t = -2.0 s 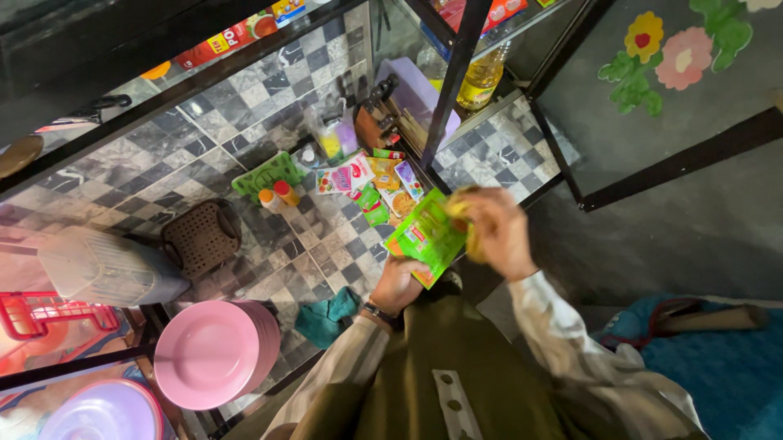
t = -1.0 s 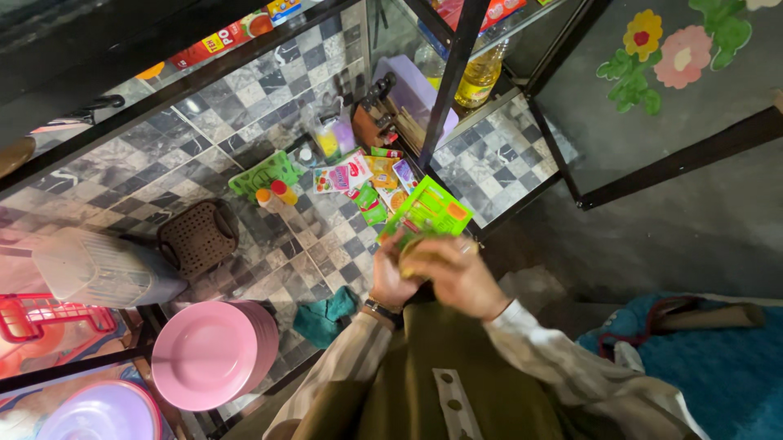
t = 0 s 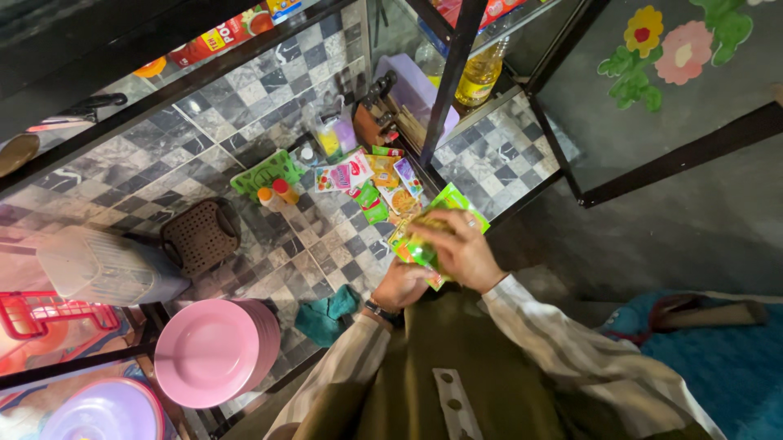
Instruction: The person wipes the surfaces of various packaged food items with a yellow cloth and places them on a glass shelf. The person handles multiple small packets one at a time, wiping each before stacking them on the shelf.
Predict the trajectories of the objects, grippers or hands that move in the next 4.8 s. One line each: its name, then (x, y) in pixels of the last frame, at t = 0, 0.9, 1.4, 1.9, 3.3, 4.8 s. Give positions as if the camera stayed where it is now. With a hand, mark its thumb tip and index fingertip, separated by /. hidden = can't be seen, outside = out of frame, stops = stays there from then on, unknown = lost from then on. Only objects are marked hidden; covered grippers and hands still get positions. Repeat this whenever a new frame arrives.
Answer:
yellow cloth: (428, 229) (441, 214) (458, 222) (458, 207) (423, 227) (587, 27)
green Sajiku seasoning packet: (438, 232) (433, 243) (427, 230) (432, 233) (456, 204) outside
left hand: (432, 274)/(432, 231) (439, 272)/(440, 236) (408, 239)/(425, 218) (398, 228)/(425, 213) (413, 215)/(445, 204) (517, 18)/(513, 2)
right hand: (435, 242)/(413, 227) (449, 231)/(426, 215) (469, 219)/(450, 201) (470, 221)/(450, 201) (432, 246)/(419, 216) outside

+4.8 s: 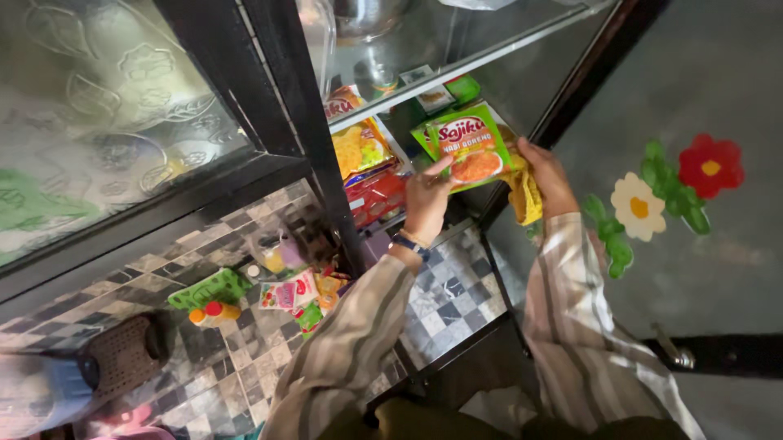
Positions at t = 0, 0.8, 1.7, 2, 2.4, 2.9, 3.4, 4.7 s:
yellow cloth: (524, 191) (511, 186) (432, 293) (384, 322) (389, 332) (355, 334) (309, 415) outside
green Sajiku seasoning packet: (465, 148) (454, 135) (456, 150) (456, 150) (456, 150) (456, 150) hidden hidden
white and red Ajinomoto packet: (302, 287) (302, 287) (302, 287) (302, 287) (302, 277) (306, 343) outside outside
left hand: (453, 176)/(452, 159) (464, 155)/(448, 136) (366, 300)/(368, 298) (316, 312)/(315, 306) (321, 290)/(316, 278) (312, 323)/(327, 314) (313, 381)/(350, 370) (305, 379)/(344, 382)
right hand: (520, 142)/(509, 150) (511, 147)/(507, 147) (451, 268)/(419, 270) (397, 305)/(374, 303) (397, 317)/(381, 314) (355, 327)/(358, 311) (324, 416)/(303, 396) outside

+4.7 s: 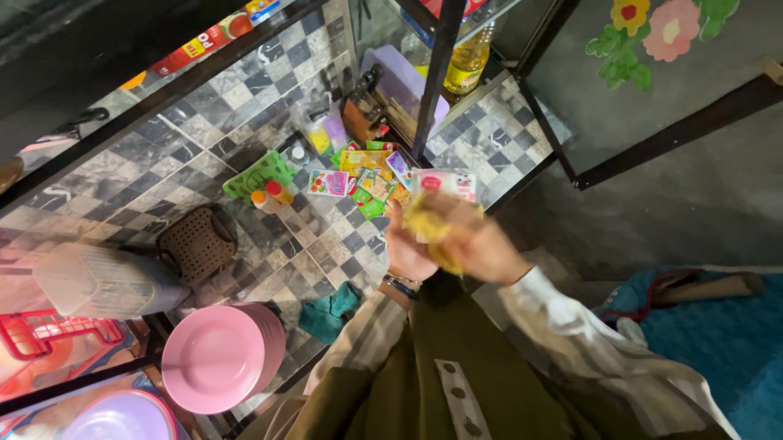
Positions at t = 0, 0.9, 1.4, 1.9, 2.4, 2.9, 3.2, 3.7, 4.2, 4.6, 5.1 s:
yellow cloth: (431, 230) (416, 240) (490, 199) (480, 207) (446, 235) (446, 234) (436, 225) (451, 222) (487, 190) (429, 236) (484, 179)
white and red Ajinomoto packet: (443, 202) (450, 212) (445, 226) (450, 240) (442, 227) (439, 229) (440, 232) (440, 219) (448, 211) (442, 199) (446, 208)
left hand: (395, 203)/(434, 195) (383, 216)/(430, 207) (431, 231)/(448, 215) (445, 269)/(449, 233) (441, 264)/(443, 222) (440, 268)/(444, 225) (446, 270)/(448, 241) (446, 264)/(447, 216) (450, 266)/(454, 217) (445, 239)/(453, 218) (451, 261)/(452, 216)
right hand: (444, 240)/(429, 230) (434, 255)/(413, 240) (493, 191)/(493, 175) (488, 197)/(474, 181) (460, 240)/(443, 220) (454, 231)/(431, 220) (434, 228)/(427, 214) (461, 218)/(443, 201) (499, 185)/(482, 164) (443, 253)/(429, 233) (497, 181)/(483, 162)

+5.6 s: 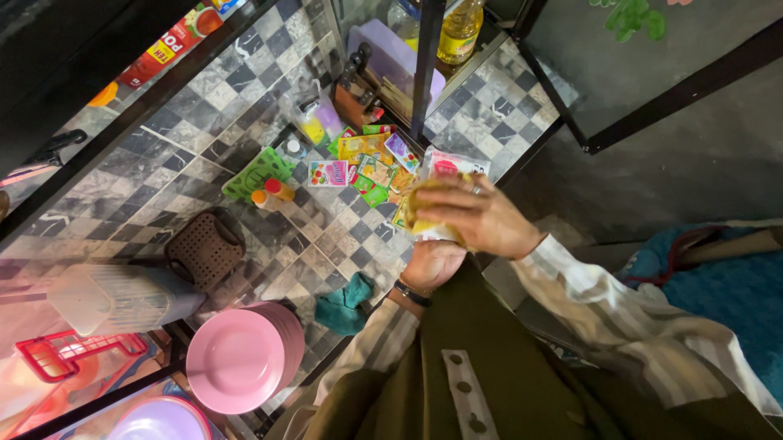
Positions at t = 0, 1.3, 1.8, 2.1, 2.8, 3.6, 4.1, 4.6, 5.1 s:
yellow cloth: (425, 208) (471, 148) (435, 215) (470, 180) (426, 199) (442, 222) (495, 167) (455, 184) (469, 173)
white and red Ajinomoto packet: (449, 196) (450, 199) (443, 191) (443, 197) (440, 202) (443, 190) (452, 203) (447, 203) (466, 209)
left hand: (456, 245)/(451, 210) (459, 251)/(453, 205) (453, 233)/(451, 197) (455, 248)/(450, 205) (454, 246)/(452, 213) (391, 204)/(435, 186) (398, 204)/(451, 183) (406, 205)/(444, 197) (485, 242)/(483, 200)
right hand: (439, 231)/(417, 214) (490, 160)/(469, 146) (451, 233)/(438, 217) (483, 187)/(467, 169) (444, 215)/(431, 201) (462, 243)/(443, 235) (505, 174)/(488, 156) (473, 199)/(453, 179) (498, 173)/(462, 180)

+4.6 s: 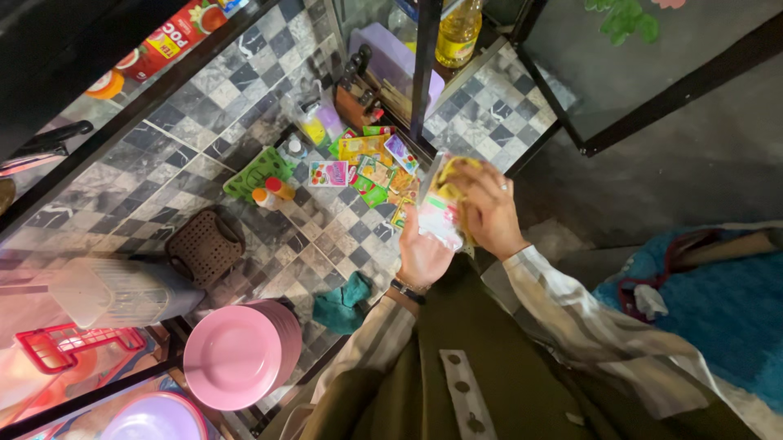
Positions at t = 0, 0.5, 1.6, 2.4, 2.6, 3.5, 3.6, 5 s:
yellow cloth: (454, 186) (467, 175) (483, 172) (444, 197) (474, 177) (473, 180) (491, 192) (451, 214)
white and red Ajinomoto packet: (445, 204) (464, 211) (456, 201) (446, 206) (443, 208) (450, 211) (445, 209) (438, 217)
left hand: (405, 206)/(442, 199) (482, 243)/(481, 201) (424, 201)/(450, 190) (403, 202)/(433, 184) (400, 205)/(434, 190) (408, 214)/(442, 186) (400, 216)/(428, 186) (405, 211)/(435, 201)
right hand: (471, 200)/(452, 180) (495, 175)/(461, 182) (469, 183)/(475, 159) (456, 206)/(449, 177) (482, 189)/(484, 158) (479, 174)/(477, 149) (501, 174)/(486, 145) (466, 232)/(447, 206)

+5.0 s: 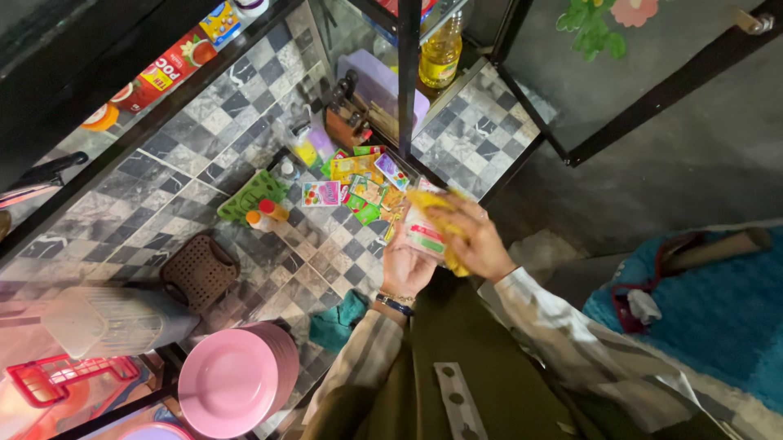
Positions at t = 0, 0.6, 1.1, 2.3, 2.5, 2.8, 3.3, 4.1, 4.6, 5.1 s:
yellow cloth: (440, 220) (408, 234) (478, 192) (412, 212) (430, 196) (453, 195) (447, 181) (462, 213) (436, 215) (446, 212)
white and red Ajinomoto packet: (428, 224) (447, 219) (437, 226) (437, 226) (434, 234) (435, 222) (448, 232) (408, 214) (427, 216) (426, 220)
left hand: (396, 219)/(425, 208) (436, 259)/(439, 233) (420, 240)/(429, 219) (432, 256)/(435, 229) (427, 260)/(427, 219) (425, 258)/(426, 217) (430, 271)/(437, 221) (380, 221)/(403, 206) (423, 246)/(425, 220) (428, 249)/(427, 213)
right hand: (456, 237)/(436, 212) (436, 257)/(406, 240) (501, 200)/(477, 168) (437, 255)/(415, 217) (461, 212)/(432, 190) (483, 209)/(452, 180) (473, 206)/(448, 178) (490, 241)/(456, 227) (446, 252)/(421, 228) (447, 233)/(434, 207)

